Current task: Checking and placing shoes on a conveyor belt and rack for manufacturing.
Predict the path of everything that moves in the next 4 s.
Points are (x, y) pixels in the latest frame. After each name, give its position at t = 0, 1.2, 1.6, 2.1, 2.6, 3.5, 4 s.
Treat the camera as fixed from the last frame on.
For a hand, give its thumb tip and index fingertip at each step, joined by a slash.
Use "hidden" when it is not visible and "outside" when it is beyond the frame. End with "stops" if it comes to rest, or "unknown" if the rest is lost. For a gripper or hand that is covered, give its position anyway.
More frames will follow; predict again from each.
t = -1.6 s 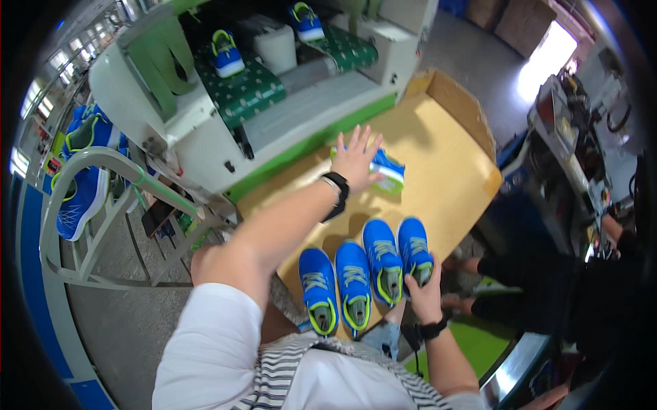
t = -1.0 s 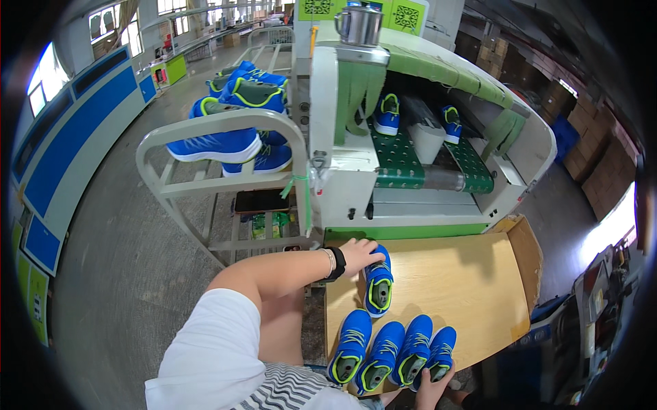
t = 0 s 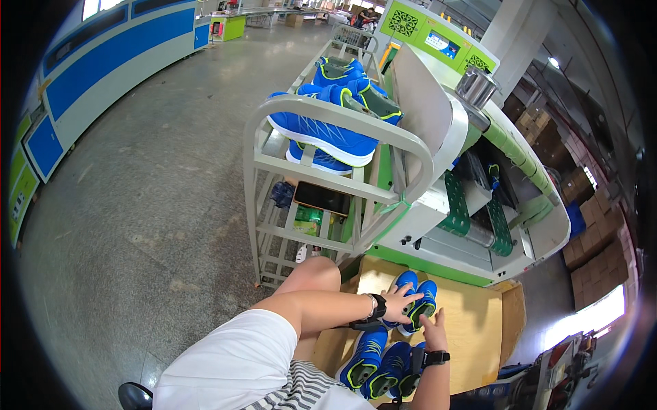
blue sneaker with green trim: hidden (487, 304) (487, 304) (487, 304) (471, 308) (436, 364) (496, 245)
left hand: (407, 323)/(420, 295) (418, 362)/(428, 346) (421, 356)/(430, 341) (444, 327)/(464, 317) (444, 391)/(456, 396) (430, 356)/(429, 364) (484, 275)/(484, 226)
right hand: (422, 316)/(441, 309) (439, 299)/(442, 295) (441, 297)/(443, 293) (432, 315)/(436, 310) (460, 315)/(463, 324) (422, 392)/(439, 378) (390, 389)/(421, 379)

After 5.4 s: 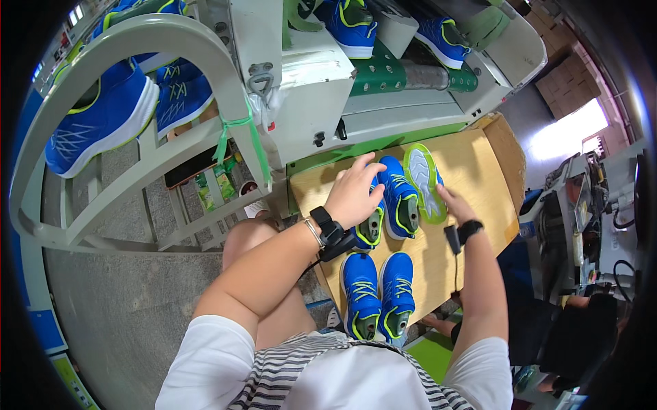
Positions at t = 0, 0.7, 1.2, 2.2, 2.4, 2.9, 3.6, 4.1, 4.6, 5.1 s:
blue sneaker with green trim: (425, 183) (426, 202) (406, 198) stops
left hand: (381, 187)/(382, 168) (398, 217)/(411, 184) (393, 223)/(402, 181) (391, 218)/(402, 181) stops
right hand: (435, 188)/(441, 185) (427, 212)/(443, 192) (412, 207)/(425, 187) stops

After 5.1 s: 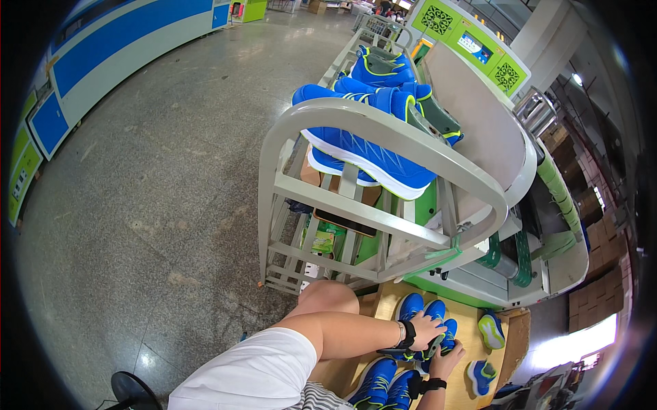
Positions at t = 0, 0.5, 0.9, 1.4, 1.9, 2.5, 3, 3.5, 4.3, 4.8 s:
blue sneaker with green trim: (445, 338) (445, 338) (446, 337) (444, 340) (443, 347) (444, 346) (444, 346) (476, 345) (531, 245) (531, 245)
blue sneaker with green trim: (480, 376) (480, 376) (480, 376) (480, 376) (480, 376) (486, 362) (497, 255) (501, 249) (504, 227) (504, 227)
blue sneaker with green trim: hidden hidden hidden hidden hidden hidden (514, 374) (514, 374) (466, 349) (443, 351)
left hand: (422, 348)/(446, 328) (421, 347)/(445, 328) (421, 346)/(445, 327) (418, 348)/(443, 329) (432, 337)/(442, 322) (456, 327)/(460, 319) (472, 266)/(480, 272) (476, 274)/(484, 266) (466, 292)/(472, 281) (432, 347)/(440, 328)

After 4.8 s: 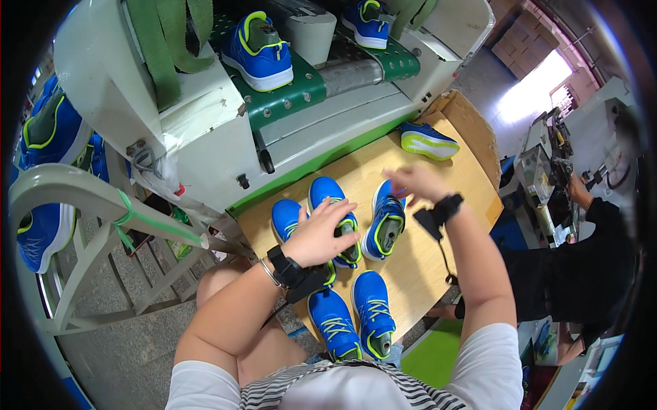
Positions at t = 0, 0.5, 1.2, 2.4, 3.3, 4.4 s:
blue sneaker with green trim: (428, 141) (431, 147) (434, 253) (273, 88) (231, 22) (231, 22)
blue sneaker with green trim: (385, 219) (385, 219) (385, 219) (437, 64) (369, 20) (369, 20)
blue sneaker with green trim: hidden hidden (485, 196) (485, 196) (435, 222) (380, 216)
left hand: (356, 239)/(350, 207) (350, 235)/(352, 213) (345, 222)/(350, 208) (265, 136)/(299, 129) (314, 171)/(334, 152) (360, 247)/(370, 220)
right hand: (386, 173)/(394, 184) (420, 156)/(422, 136) (437, 264)/(452, 249) (453, 72)/(471, 54) (447, 231)/(454, 227) (390, 232)/(404, 211)

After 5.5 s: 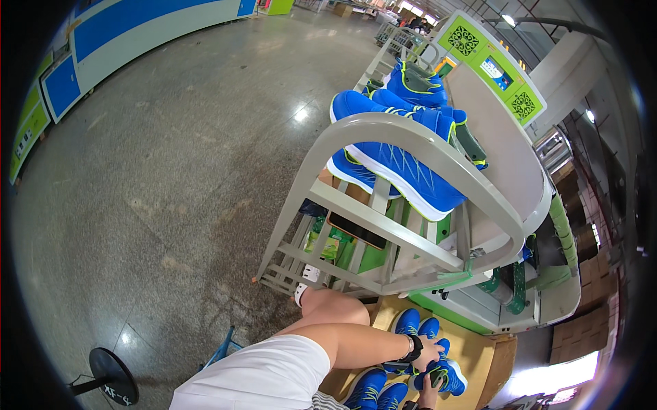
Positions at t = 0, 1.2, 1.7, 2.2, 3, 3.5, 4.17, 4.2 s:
blue sneaker with green trim: (436, 361) (433, 365) (433, 365) (432, 370) (534, 285) (524, 266) stops
blue sneaker with green trim: (453, 377) (438, 381) (471, 387) (491, 311) (490, 265) (500, 244) stops
blue sneaker with green trim: hidden hidden hidden (529, 398) (529, 398) (442, 357) stops
left hand: (419, 372)/(432, 363) (424, 361)/(433, 352) (443, 355)/(447, 348) (481, 306)/(488, 329) (474, 299)/(483, 297) (470, 302)/(476, 298) (440, 366)/(449, 359) (440, 366)/(450, 359)
right hand: (426, 375)/(442, 374) (436, 399)/(456, 389) (485, 381)/(493, 378) (432, 372)/(455, 364) (539, 295)/(551, 292) (423, 373)/(461, 357) (420, 375)/(433, 364) (421, 375)/(433, 364)

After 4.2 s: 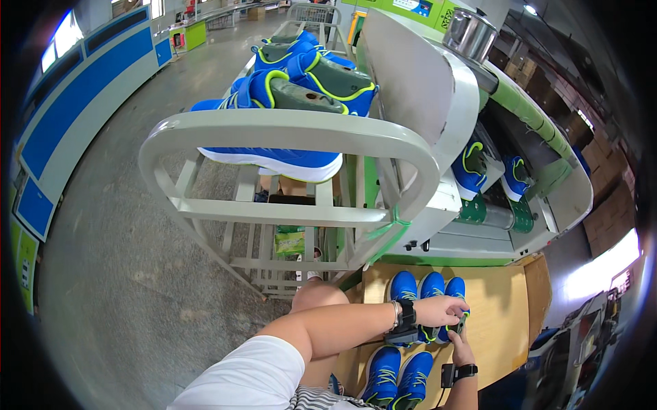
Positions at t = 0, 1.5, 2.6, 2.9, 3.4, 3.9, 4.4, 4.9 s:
blue sneaker with green trim: (455, 306) (453, 305) (452, 308) (452, 308) (452, 308) (452, 308) (454, 308) (546, 219)
blue sneaker with green trim: hidden (487, 284) (487, 284) (487, 284) (483, 303) (497, 281) (476, 206) (468, 195)
left hand: (457, 321)/(467, 309) (453, 324)/(460, 314) (447, 322)/(455, 315) (448, 324)/(455, 317) (451, 326)/(457, 316) (469, 292)/(464, 290) (461, 230)/(477, 235) (456, 234)/(464, 223)
right hand: (449, 333)/(459, 316) (449, 330)/(454, 318) (478, 304)/(478, 301) (465, 308)/(477, 290) (486, 293)/(495, 304) (500, 306)/(517, 288) (443, 329)/(469, 312) (549, 240)/(563, 229)

